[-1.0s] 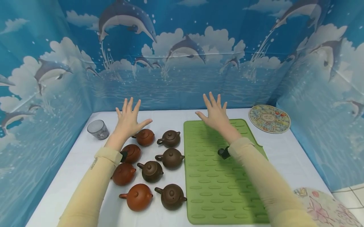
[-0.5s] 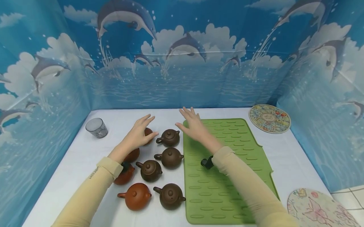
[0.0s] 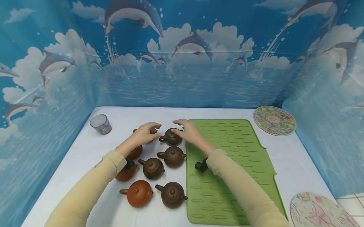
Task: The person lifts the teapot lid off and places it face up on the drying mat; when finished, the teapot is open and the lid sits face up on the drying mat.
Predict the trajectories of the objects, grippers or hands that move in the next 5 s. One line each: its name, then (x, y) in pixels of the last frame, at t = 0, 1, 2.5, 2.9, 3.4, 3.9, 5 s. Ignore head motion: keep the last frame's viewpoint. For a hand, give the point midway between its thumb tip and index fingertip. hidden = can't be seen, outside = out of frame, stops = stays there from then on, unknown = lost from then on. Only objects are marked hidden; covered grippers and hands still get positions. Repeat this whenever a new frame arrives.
small dark brown teapot lid: (172, 133) (172, 133) (206, 129) (207, 134) stops
left hand: (167, 130) (170, 136) (171, 136) (171, 136) (171, 136) (169, 135) (171, 151)
right hand: (178, 126) (176, 132) (216, 125) (216, 129) (216, 128) (215, 126) (176, 151)

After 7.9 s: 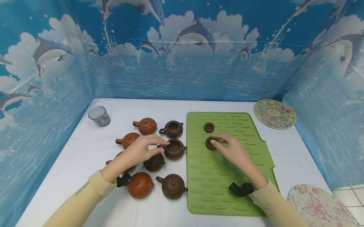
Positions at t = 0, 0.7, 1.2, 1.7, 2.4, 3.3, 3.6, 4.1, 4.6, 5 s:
dark brown teapot lid: (173, 183) (173, 183) (173, 183) (173, 183) (197, 163) (215, 160) stops
left hand: (172, 148) (172, 179) (173, 180) (172, 180) (172, 179) (173, 180) (172, 179) (172, 178) (154, 152) (152, 156)
right hand: (216, 139) (181, 175) (176, 184) (176, 184) (203, 160) (223, 156) (222, 156) (221, 156) (196, 143) (162, 149)

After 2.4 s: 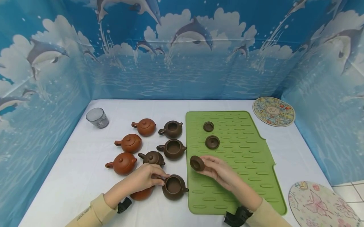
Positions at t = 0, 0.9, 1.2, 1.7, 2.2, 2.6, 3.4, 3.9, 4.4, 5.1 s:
dark brown teapot lid: (197, 163) (216, 160) stops
dark brown teapot lid: (152, 158) (152, 158) (152, 158) (152, 158) (152, 158) (152, 158) (152, 159) (152, 158) (155, 156) (168, 153)
left hand: (173, 180) (173, 181) (173, 180) (173, 179) (154, 153) (152, 157) stops
right hand: (203, 160) (223, 155) (223, 156) (221, 155) (196, 143) (162, 150) (156, 158) (157, 158) (161, 152) (175, 147)

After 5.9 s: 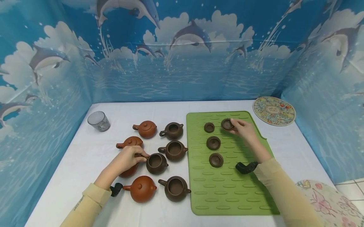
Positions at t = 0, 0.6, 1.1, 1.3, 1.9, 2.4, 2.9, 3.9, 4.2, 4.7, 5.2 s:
orange-red clay teapot lid: (140, 187) (140, 187) (140, 187) (140, 187) (140, 187) (140, 187) (141, 187) (141, 186) (156, 172) (197, 155) (230, 139)
left hand: (153, 159) (153, 159) (154, 158) (152, 158) (145, 181) (141, 187) stops
right hand: (237, 119) (233, 120) (234, 121) (235, 120) (188, 155) (151, 186) (144, 188) (146, 183) (165, 168) (204, 149) (239, 134)

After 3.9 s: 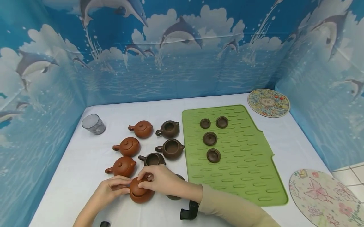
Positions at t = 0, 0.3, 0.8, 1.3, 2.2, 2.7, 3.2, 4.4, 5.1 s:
orange-red clay teapot lid: (139, 186) (154, 171) (194, 152) (226, 134) (227, 134) (226, 134) hidden (227, 134) (227, 134)
left hand: (138, 187) (138, 186) (138, 186) (138, 186) (138, 186) (138, 186) (129, 175) (120, 166) (119, 167)
right hand: (144, 183) (162, 167) (201, 145) (234, 128) (234, 129) (235, 128) (217, 123) (125, 164) (123, 166)

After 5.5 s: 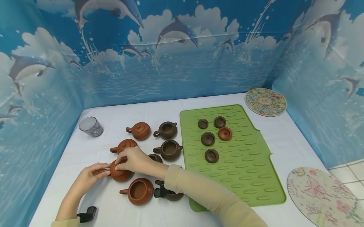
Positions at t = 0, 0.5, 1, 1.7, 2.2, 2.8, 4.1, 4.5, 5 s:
red clay teapot lid: (119, 166) (132, 164) (170, 155) (228, 144) (233, 152) stops
left hand: (117, 169) (118, 168) (118, 168) (118, 168) (118, 168) (118, 169) (126, 144) stops
right hand: (122, 167) (139, 159) (174, 149) (235, 138) (239, 147) (238, 145) (143, 139) (130, 142) (129, 146)

